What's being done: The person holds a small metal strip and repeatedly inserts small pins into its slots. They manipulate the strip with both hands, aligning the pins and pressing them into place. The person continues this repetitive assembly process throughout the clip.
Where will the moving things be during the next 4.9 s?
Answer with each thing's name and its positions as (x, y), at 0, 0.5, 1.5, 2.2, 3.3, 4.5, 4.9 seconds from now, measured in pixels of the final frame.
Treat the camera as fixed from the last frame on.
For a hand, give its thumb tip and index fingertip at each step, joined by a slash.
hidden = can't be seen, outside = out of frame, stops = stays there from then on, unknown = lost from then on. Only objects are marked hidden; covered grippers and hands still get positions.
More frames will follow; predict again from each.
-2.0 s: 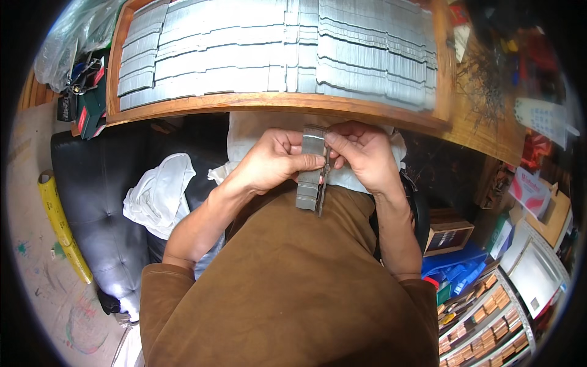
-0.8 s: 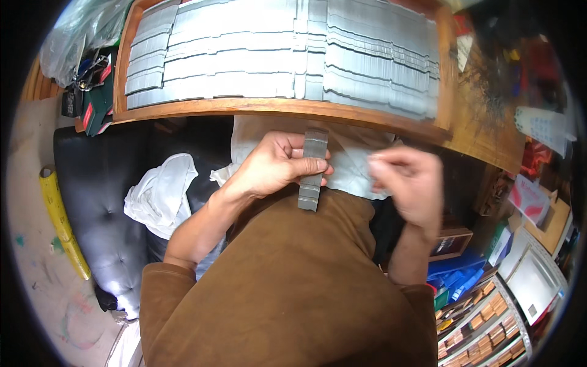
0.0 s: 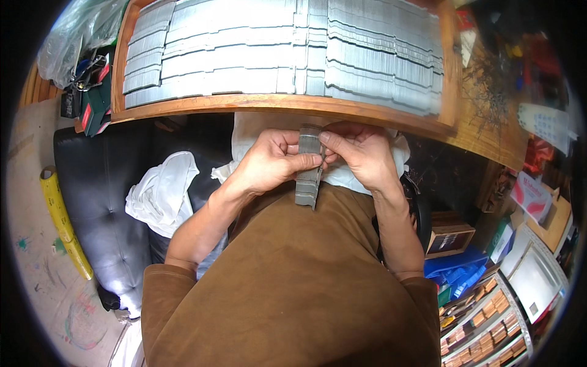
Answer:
stack of thin grey metal strips: (309, 166) (308, 166) (302, 162) (318, 179) (311, 169) stops
left hand: (319, 158)/(327, 149) (318, 159)/(326, 151) (314, 154)/(316, 149) (335, 172)/(341, 167) (323, 161)/(329, 157) stops
right hand: (323, 135)/(321, 133) (323, 138)/(321, 136) (373, 159)/(371, 159) (343, 150)/(338, 150) (324, 139)/(325, 134) (322, 133)/(317, 127) (322, 135)/(322, 131)

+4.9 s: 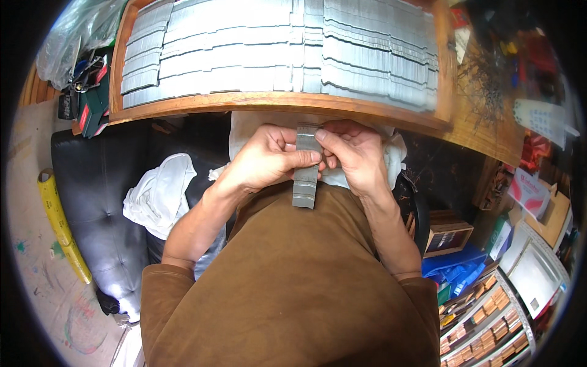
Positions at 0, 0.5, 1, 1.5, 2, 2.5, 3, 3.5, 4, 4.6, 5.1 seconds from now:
slim bunch of metal strips: hidden hidden hidden hidden (324, 175) (332, 178) (474, 179) (328, 178) (339, 186) (321, 181) hidden
right hand: (319, 134)/(319, 130) (319, 133)/(319, 130) (320, 132)/(319, 129) (323, 135)/(321, 134) (333, 137)/(329, 137) (341, 139)/(339, 140) (507, 148)/(503, 143) (333, 139)/(330, 140) (335, 140)/(330, 146) (327, 142)/(328, 140) (323, 140)/(324, 134)

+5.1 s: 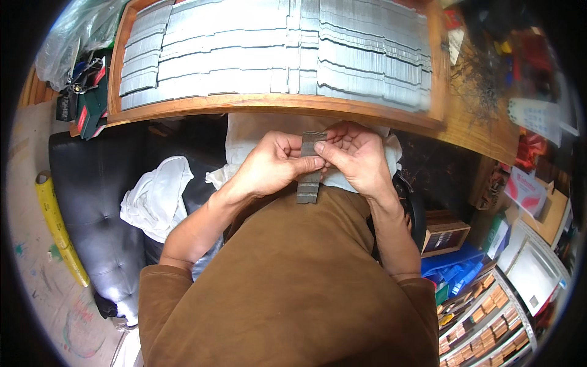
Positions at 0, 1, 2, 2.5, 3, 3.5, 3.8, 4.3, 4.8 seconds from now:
slim bunch of metal strips: hidden hidden hidden (333, 174) (433, 172) (319, 179) hidden hidden hidden
right hand: (319, 142)/(320, 136) (317, 138)/(317, 134) (318, 141)/(315, 138) (342, 145)/(338, 145) (473, 148)/(468, 142) (327, 144)/(321, 145) (319, 142)/(316, 138) stops

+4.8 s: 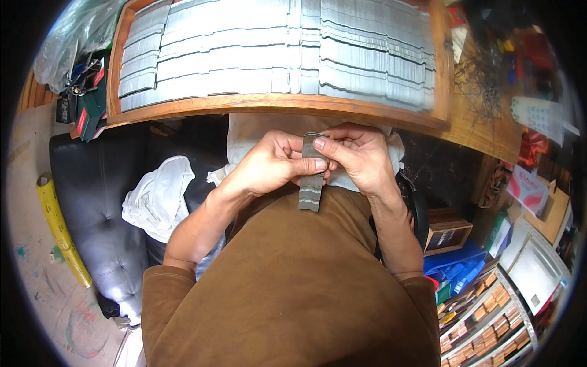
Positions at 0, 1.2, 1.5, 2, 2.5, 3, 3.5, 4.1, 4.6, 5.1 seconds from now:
stack of thin grey metal strips: (312, 172) (311, 173) (301, 162) (320, 173) (318, 174) (325, 166) (326, 161) (321, 168) (320, 166) (312, 175)
slim bunch of metal strips: hidden (321, 179) (384, 189) (368, 189) hidden hidden hidden hidden hidden hidden
left hand: (326, 163)/(331, 163) (327, 162)/(330, 163) (315, 151)/(317, 149) (333, 166)/(338, 163) (329, 161)/(332, 162) (335, 148)/(338, 149) (336, 152)/(335, 153) (333, 153)/(333, 154) (331, 146)/(334, 150) (323, 162)/(326, 161)
right hand: (319, 142)/(318, 138) (324, 142)/(321, 140) (411, 153)/(405, 149) (390, 155)/(383, 152) (331, 149)/(334, 141) (324, 217)/(323, 206) (310, 214)/(311, 203) (325, 216)/(332, 209) (327, 128)/(318, 130) (326, 132)/(320, 146)

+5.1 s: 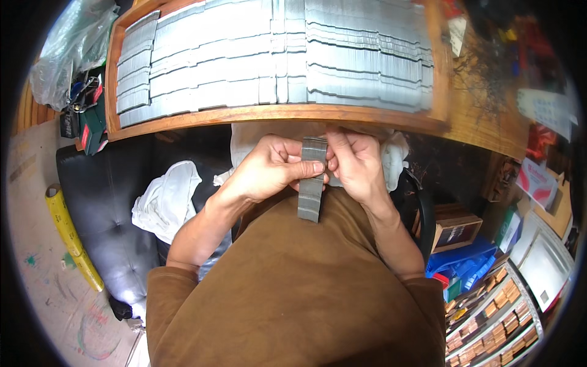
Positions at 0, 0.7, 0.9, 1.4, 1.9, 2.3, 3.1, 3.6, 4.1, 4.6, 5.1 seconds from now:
stack of thin grey metal strips: (312, 179) (315, 176) (314, 176) (311, 157) (310, 166) (311, 166) (311, 165) (305, 163) (312, 176) (311, 177) (306, 169)
left hand: (323, 166)/(326, 165) (324, 167)/(328, 168) (324, 167)/(328, 168) (319, 166)/(323, 155) (313, 169)/(318, 159) (313, 170)/(318, 161) (314, 168)/(320, 158) (315, 171)/(320, 161) (323, 169)/(328, 160) (324, 159)/(327, 158) (317, 149)/(322, 145)
right hand: (325, 135)/(319, 150) (319, 151)/(315, 142) (319, 151)/(315, 142) (320, 157)/(318, 147) (317, 169)/(322, 160) (317, 170)/(324, 163) (335, 164)/(341, 163) (396, 164)/(402, 161) (320, 151)/(322, 143) (320, 143)/(317, 139) (314, 133)/(308, 129)

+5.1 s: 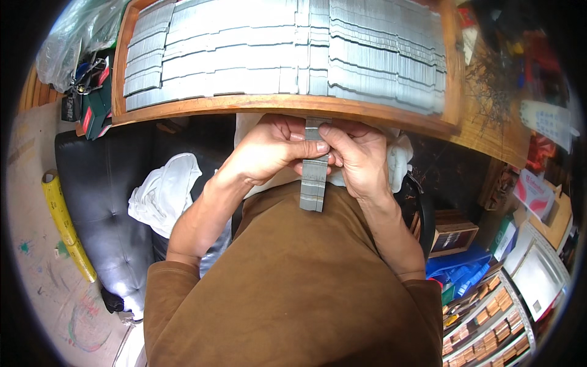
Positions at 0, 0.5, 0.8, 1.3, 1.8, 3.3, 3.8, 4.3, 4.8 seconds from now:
stack of thin grey metal strips: (315, 165) (314, 168) (313, 168) (314, 168) (314, 168) (315, 170) (319, 178) (317, 166) (317, 173)
slim bunch of metal strips: hidden hidden hidden hidden (323, 175) (467, 169) hidden hidden hidden
left hand: (328, 145)/(332, 141) (326, 149)/(331, 149) (327, 150)/(331, 150) (325, 151)/(332, 148) (328, 152)/(332, 152) (330, 155)/(330, 153) (333, 165)/(338, 162) (332, 146)/(336, 146) (333, 155)/(334, 156)
right hand: (325, 129)/(319, 125) (323, 136)/(321, 125) (322, 136)/(323, 124) (325, 135)/(324, 125) (326, 134)/(323, 137) (511, 146)/(505, 135) (332, 145)/(328, 143) (329, 131)/(324, 128) (330, 140)/(329, 129)

